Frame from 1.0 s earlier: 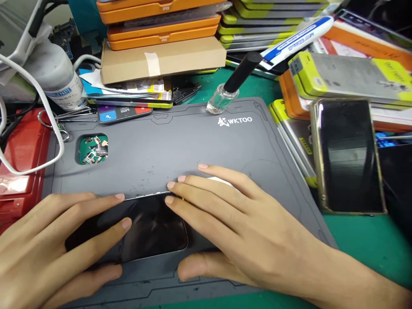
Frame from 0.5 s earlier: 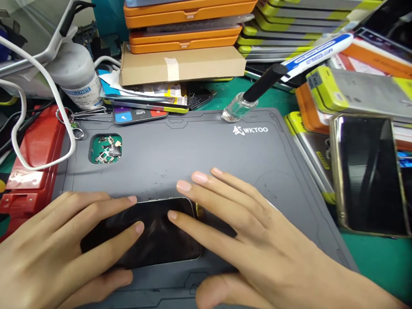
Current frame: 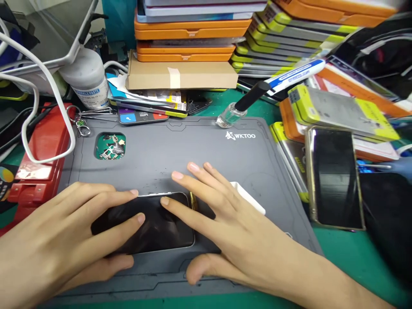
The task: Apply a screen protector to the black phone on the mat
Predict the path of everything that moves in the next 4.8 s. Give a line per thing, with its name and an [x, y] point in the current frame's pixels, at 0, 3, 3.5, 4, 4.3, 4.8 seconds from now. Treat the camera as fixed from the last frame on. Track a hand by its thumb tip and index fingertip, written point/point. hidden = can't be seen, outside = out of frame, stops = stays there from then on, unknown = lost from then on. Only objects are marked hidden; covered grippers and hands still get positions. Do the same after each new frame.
clear glass screen protector with gold tab: [143, 224] [141, 224] [139, 225] [136, 225] [134, 226] [133, 226]
right hand: [180, 281]/[167, 202] [225, 267]/[190, 256] [229, 304]/[184, 243] outside/[168, 230] outside/[170, 239] outside/[167, 242]

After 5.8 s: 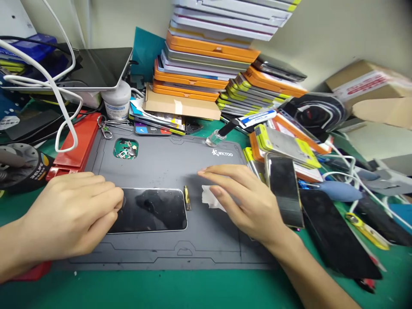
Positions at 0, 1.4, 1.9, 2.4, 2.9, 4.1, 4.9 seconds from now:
left hand: [106, 196]/[102, 213] [119, 201]/[142, 194] [115, 202]/[130, 191] [112, 193]/[119, 188] [110, 188]/[130, 180] [116, 192]/[134, 187] [102, 180]/[116, 169]
right hand: [212, 189]/[201, 177] [195, 201]/[194, 195] [201, 197]/[200, 194] [200, 194]/[196, 191] [199, 194]/[195, 187] [193, 205]/[192, 203] [187, 204]/[182, 211]

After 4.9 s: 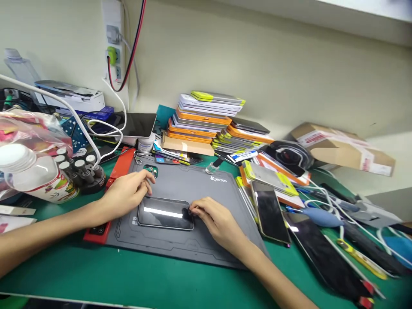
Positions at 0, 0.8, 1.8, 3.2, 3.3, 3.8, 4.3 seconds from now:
left hand: [151, 182]/[150, 181] [158, 196]/[154, 193] [159, 201]/[156, 194] [154, 199]/[154, 190] [154, 200]/[154, 190] [153, 202]/[151, 190] [153, 201]/[150, 189]
right hand: [197, 208]/[193, 213] [210, 215]/[201, 201] [204, 242]/[190, 228] [169, 235]/[158, 224] [181, 234]/[170, 225] [202, 234]/[191, 226] [197, 231]/[187, 212]

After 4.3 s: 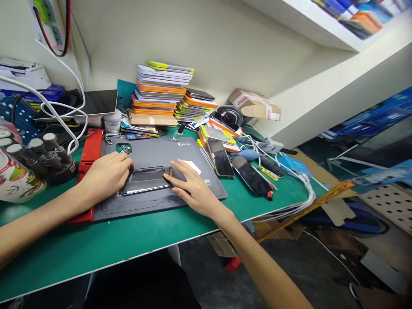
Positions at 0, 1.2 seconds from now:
right hand: [173, 189]/[163, 177] [171, 171]/[170, 173]

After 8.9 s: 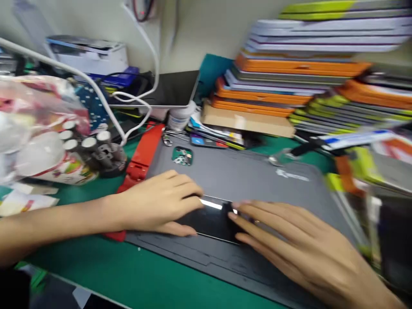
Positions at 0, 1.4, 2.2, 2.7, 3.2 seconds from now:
clear glass screen protector with gold tab: [207, 216] [199, 216] [187, 214] [185, 212] [189, 212]
left hand: [193, 236]/[198, 204] [194, 204]/[182, 180] [163, 190]/[160, 171] [160, 180]/[167, 167] [161, 178]/[159, 169]
right hand: [248, 234]/[236, 221] [240, 235]/[231, 233] [183, 190]/[173, 185] [184, 189]/[174, 189] [183, 186]/[174, 188]

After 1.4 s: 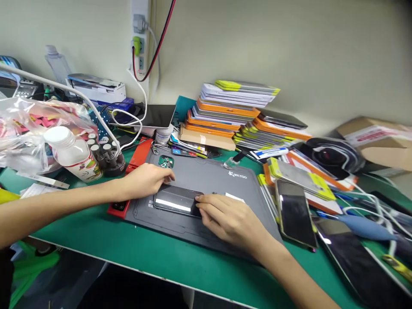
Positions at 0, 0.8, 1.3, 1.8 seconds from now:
clear glass screen protector with gold tab: [178, 200] [171, 202] stops
left hand: [175, 191]/[168, 179] [154, 186]/[152, 173] [152, 179]/[157, 168] [152, 177]/[151, 170]
right hand: [202, 208]/[198, 208] [168, 184]/[161, 181] stops

